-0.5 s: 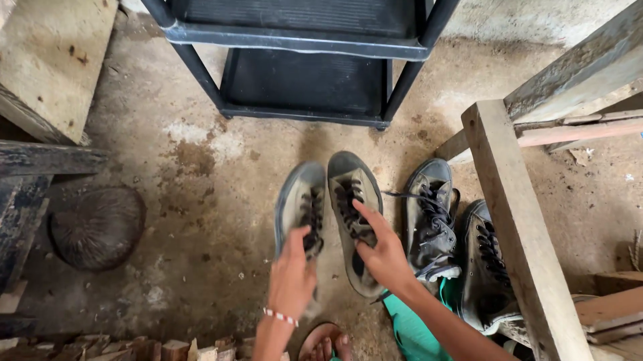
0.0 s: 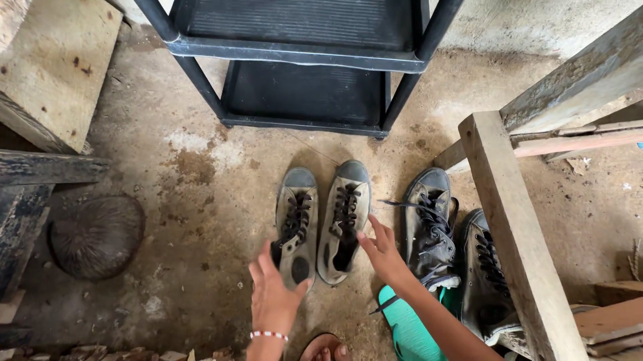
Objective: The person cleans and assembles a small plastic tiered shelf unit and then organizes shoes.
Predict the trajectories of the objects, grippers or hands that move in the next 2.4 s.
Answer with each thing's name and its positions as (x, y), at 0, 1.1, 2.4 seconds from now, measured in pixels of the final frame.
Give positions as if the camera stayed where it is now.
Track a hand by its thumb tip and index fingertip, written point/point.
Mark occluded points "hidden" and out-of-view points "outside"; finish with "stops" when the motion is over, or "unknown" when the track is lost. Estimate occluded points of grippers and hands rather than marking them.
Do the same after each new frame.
gray low-top sneaker with black laces: (296, 227) (298, 220) (263, 137)
gray low-top sneaker with black laces: (344, 221) (342, 219) (309, 146)
left hand: (308, 282)/(272, 238) (345, 270)/(282, 236) (274, 165)/(263, 151)
right hand: (356, 238)/(369, 216) (347, 276)/(348, 256) (320, 203)/(328, 186)

